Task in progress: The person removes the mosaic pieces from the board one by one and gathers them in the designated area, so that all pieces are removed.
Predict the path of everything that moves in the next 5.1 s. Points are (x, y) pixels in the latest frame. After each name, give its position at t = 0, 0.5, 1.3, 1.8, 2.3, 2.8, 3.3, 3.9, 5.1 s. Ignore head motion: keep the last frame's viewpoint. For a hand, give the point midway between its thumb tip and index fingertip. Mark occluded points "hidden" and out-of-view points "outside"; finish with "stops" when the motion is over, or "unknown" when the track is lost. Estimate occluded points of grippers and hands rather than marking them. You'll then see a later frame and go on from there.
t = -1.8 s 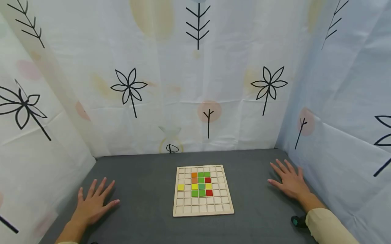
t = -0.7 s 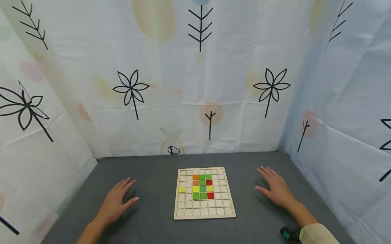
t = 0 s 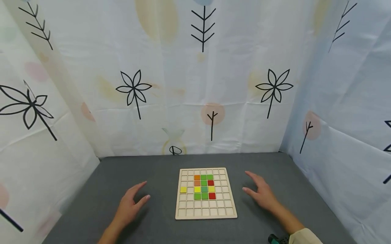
left hand: (146, 190) (157, 191) (174, 196) (177, 203) (179, 205) (179, 206) unknown
right hand: (244, 182) (233, 182) (218, 176) (212, 175) (210, 179) stops

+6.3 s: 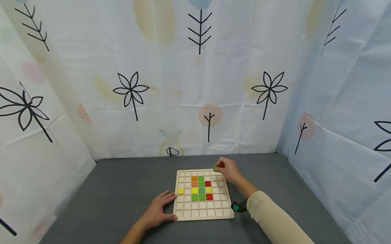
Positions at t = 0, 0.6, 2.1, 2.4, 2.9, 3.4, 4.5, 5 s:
green square tile: (216, 169) (225, 170) (234, 175) stops
right hand: (215, 170) (225, 172) (235, 176) (235, 176) (235, 176) (237, 174) (219, 174) (212, 177)

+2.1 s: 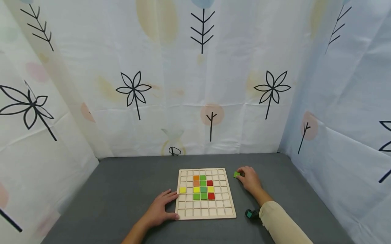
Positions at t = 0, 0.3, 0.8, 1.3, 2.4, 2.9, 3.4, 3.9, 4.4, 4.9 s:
right hand: (237, 176) (237, 176) (237, 175) (239, 174) (221, 174) (214, 177) (210, 180) (208, 183) stops

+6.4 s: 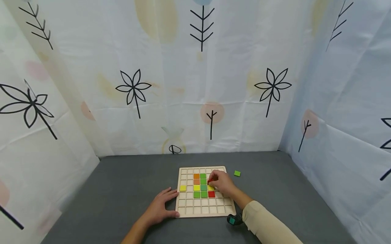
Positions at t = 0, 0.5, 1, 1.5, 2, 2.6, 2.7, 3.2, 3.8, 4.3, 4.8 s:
red square tile: (210, 180) (212, 177) (221, 175) (230, 170) (238, 165) (244, 169) (245, 170) (247, 172) stops
right hand: (208, 184) (210, 181) (219, 178) (226, 173) (235, 169) (242, 173) (243, 173) stops

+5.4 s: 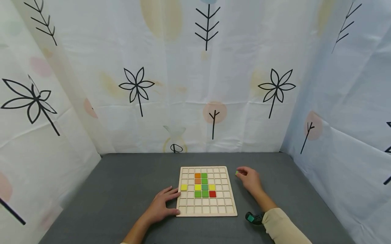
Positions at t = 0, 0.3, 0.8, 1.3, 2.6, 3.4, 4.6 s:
right hand: (237, 173) (229, 176) (219, 179) (214, 184) (210, 190) (210, 189) (215, 185)

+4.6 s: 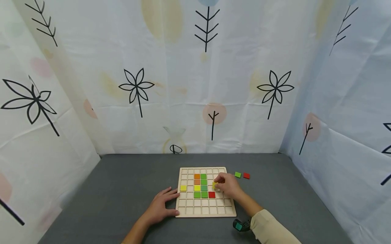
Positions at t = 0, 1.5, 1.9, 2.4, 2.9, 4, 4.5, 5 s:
yellow square tile: (216, 185) (236, 181) (236, 181) (236, 181) (236, 182) hidden hidden (237, 181)
right hand: (214, 186) (237, 182) (237, 182) (237, 182) (237, 180) (229, 178) (221, 182) (214, 190)

